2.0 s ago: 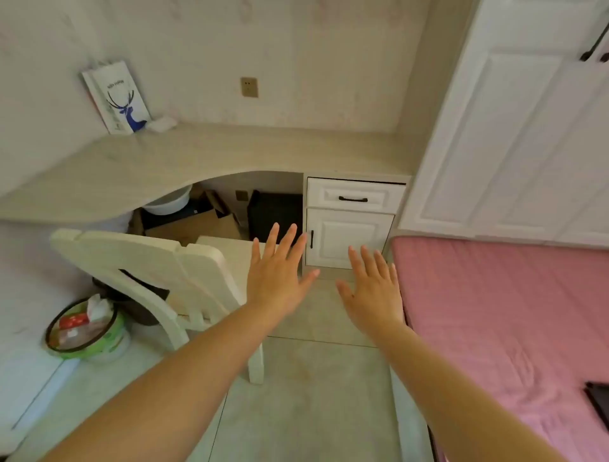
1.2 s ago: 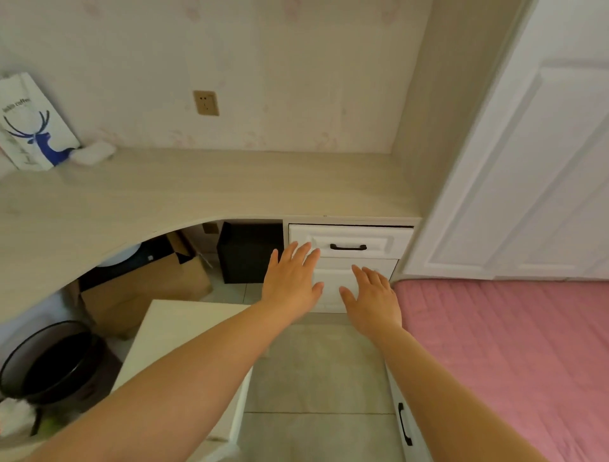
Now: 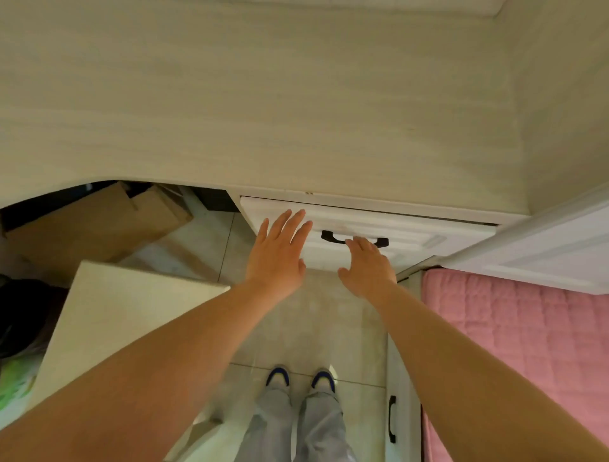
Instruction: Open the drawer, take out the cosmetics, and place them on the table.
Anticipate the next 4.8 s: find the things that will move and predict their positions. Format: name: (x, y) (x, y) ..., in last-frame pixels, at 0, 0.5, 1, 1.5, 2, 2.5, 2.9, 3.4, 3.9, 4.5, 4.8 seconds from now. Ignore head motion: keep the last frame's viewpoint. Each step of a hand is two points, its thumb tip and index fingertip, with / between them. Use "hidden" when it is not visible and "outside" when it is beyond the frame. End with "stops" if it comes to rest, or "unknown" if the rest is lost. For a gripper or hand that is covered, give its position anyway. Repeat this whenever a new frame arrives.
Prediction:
white drawer with black handle: (360, 233) (359, 233) (357, 237) (359, 261) (359, 280) (353, 288) (357, 298) stops
square brown compact: hidden hidden hidden (266, 302) (266, 302) (266, 302) (266, 302) (266, 302) (268, 267) (272, 284) (287, 296)
peach cosmetic tube: hidden hidden hidden (301, 281) (301, 281) (301, 281) (301, 281) (301, 281) (301, 272) (307, 285) (313, 277)
round silver compact with key ring: hidden hidden hidden (325, 306) (325, 306) (325, 306) (325, 306) (325, 306) (308, 279) (321, 297) (330, 299)
left hand: (302, 251)/(308, 212) (309, 248)/(314, 206) (318, 245)/(313, 227) (310, 290)/(308, 275) (305, 318)/(303, 310) (297, 336)/(296, 339) (301, 352)/(290, 358) (300, 313)/(303, 290) (303, 294)/(298, 268) (306, 305)/(297, 288) (317, 302)/(307, 283)
right hand: (342, 265)/(348, 234) (339, 279)/(346, 242) (339, 284)/(337, 267) (351, 291)/(359, 269) (350, 323)/(354, 319) (354, 344)/(354, 345) (349, 365)/(348, 365) (330, 318)/(326, 305) (316, 300)/(315, 268) (321, 309)/(321, 280) (321, 305)/(324, 271)

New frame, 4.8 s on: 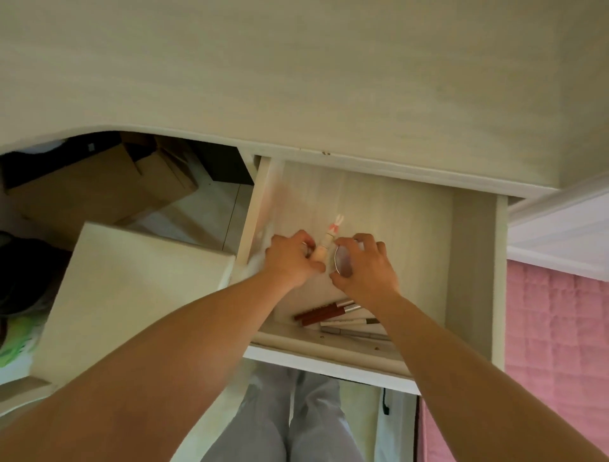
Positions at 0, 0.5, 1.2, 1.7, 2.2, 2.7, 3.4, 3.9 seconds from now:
square brown compact: (304, 250) (267, 109) (247, 13) outside outside (238, 7) stops
peach cosmetic tube: (327, 239) (314, 111) (281, 41) (277, 13) outside (270, 4) stops
round silver compact with key ring: (347, 259) (386, 120) (309, 25) outside (306, 6) stops
small clear eyeshadow cases: (265, 278) (265, 278) (265, 278) (265, 278) (265, 278) (265, 278) (280, 301) (283, 305)
left hand: (328, 268)/(318, 248) (304, 160)/(294, 135) (263, 59)/(263, 38) (276, 21)/(263, 7) (251, 13)/outside (301, 233)/(318, 225) (268, 296)/(276, 283) (269, 299)/(272, 303)
right hand: (332, 271)/(335, 237) (351, 160)/(353, 103) (304, 58)/(317, 29) (287, 27)/outside (298, 57)/(304, 15) (336, 250)/(327, 235) (343, 322)/(338, 310) (338, 334)/(352, 338)

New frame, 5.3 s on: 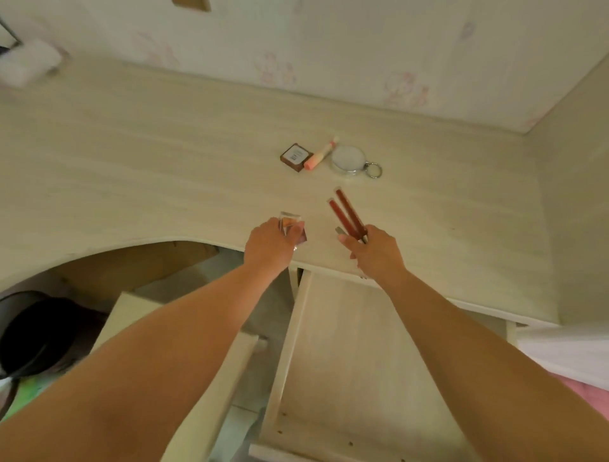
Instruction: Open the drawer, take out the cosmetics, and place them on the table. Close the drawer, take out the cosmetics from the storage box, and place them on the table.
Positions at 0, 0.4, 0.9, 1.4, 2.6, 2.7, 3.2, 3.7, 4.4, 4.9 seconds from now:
white drawer with black handle: (376, 371) (376, 371) (376, 371) (376, 371) (376, 371) (376, 371) (393, 373) (392, 374) (394, 360) (395, 344)
bunch of red lip glosses and makeup pencils: (350, 219) (320, 200) (300, 181) (308, 182) (312, 188) stops
small clear eyeshadow cases: (292, 228) (289, 206) (272, 186) (275, 182) stops
left hand: (295, 219)/(281, 231) (291, 198)/(276, 203) (277, 177)/(252, 170) (283, 173)/(247, 163) (323, 407)/(326, 384) (320, 420)/(324, 405) outside/(325, 440) outside/(323, 437) (328, 415)/(336, 392) (335, 369)/(341, 349)
right hand: (337, 229)/(350, 238) (321, 209)/(335, 203) (300, 186)/(312, 173) (302, 190)/(329, 169) (371, 430)/(372, 407) (370, 441)/(372, 418) outside/(371, 443) outside/(368, 446) (378, 429)/(377, 400) (382, 384)/(381, 359)

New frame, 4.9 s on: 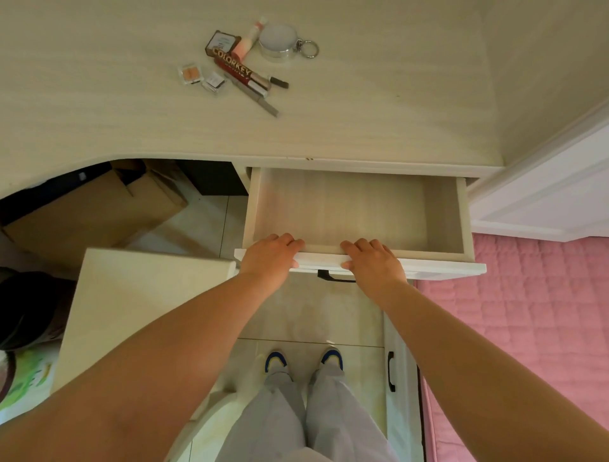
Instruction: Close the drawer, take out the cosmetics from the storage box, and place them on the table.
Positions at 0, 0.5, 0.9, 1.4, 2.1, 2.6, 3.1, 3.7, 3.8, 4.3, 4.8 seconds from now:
white drawer with black handle: (358, 227) (358, 209) (349, 204) (350, 199) (345, 199) (354, 191) stops
left hand: (298, 254)/(303, 237) (298, 219)/(311, 184) (300, 206)/(307, 152) (304, 185)/(308, 131) (303, 175)/(307, 134) (332, 180)/(328, 141) (413, 208)/(418, 157) (463, 346)/(507, 296) (482, 398)/(537, 356) outside outside
right hand: (345, 258)/(343, 239) (344, 218)/(348, 173) (349, 211)/(355, 163) (345, 186)/(352, 137) (350, 187)/(356, 143) (355, 179)/(360, 147) (443, 206)/(467, 166) (483, 363)/(534, 348) (507, 421)/(561, 412) outside outside

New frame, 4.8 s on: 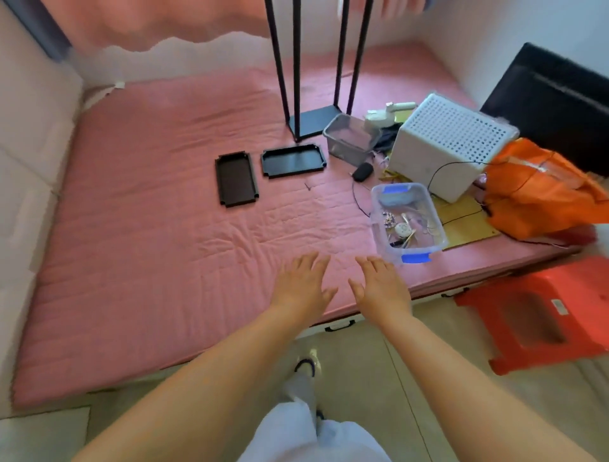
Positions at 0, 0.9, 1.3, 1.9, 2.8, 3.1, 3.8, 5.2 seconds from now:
ornate blue and gold round compact: (388, 219) (388, 219) (388, 219) (389, 215) (399, 213) (400, 194) (262, 233) outside
small white patterned round compact: (402, 230) (402, 230) (402, 230) (401, 229) (410, 227) (417, 203) (292, 220) outside
left hand: (337, 281)/(327, 247) (406, 202)/(406, 193) (402, 215)/(403, 206) (396, 220)/(397, 212) (404, 219)/(403, 209) (411, 199)/(402, 187) (277, 240)/(251, 219) outside
right hand: (350, 275)/(358, 253) (427, 205)/(426, 198) (417, 217)/(411, 213) (405, 229)/(398, 223) (409, 227)/(405, 219) (414, 204)/(410, 198) (290, 231)/(274, 215) outside

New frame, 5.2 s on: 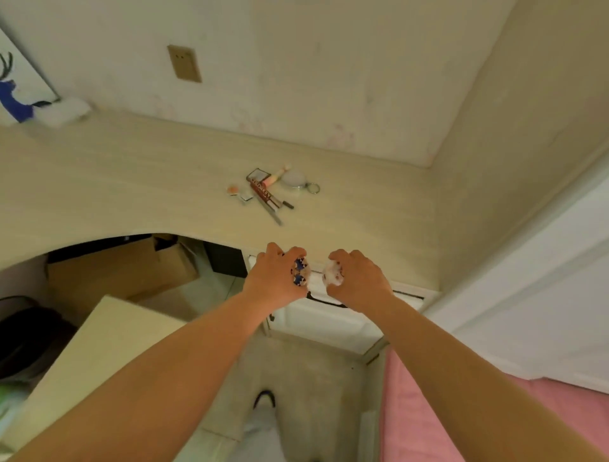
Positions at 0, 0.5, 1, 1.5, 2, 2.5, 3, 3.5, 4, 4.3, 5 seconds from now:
ornate blue and gold round compact: (296, 271) (270, 191) (260, 201) (256, 204) (256, 207) (255, 207) (255, 204) (242, 205) (242, 205) hidden hidden
small white patterned round compact: (333, 274) (300, 195) (284, 192) (277, 188) (276, 191) (278, 191) (279, 189) (278, 188) (278, 188) hidden hidden
left hand: (306, 283)/(304, 248) (274, 200)/(277, 177) (262, 208)/(265, 189) (260, 210)/(260, 186) (262, 213)/(262, 189) (260, 214)/(258, 189) (266, 206)/(259, 185) (307, 218)/(314, 197) (379, 342)/(405, 316) outside unknown
right hand: (329, 282)/(329, 251) (293, 199)/(300, 181) (279, 196)/(284, 180) (278, 193)/(272, 174) (274, 194)/(273, 176) (276, 195)/(276, 177) (282, 193)/(283, 177) (317, 219)/(332, 208) (400, 354)/(429, 346) outside unknown

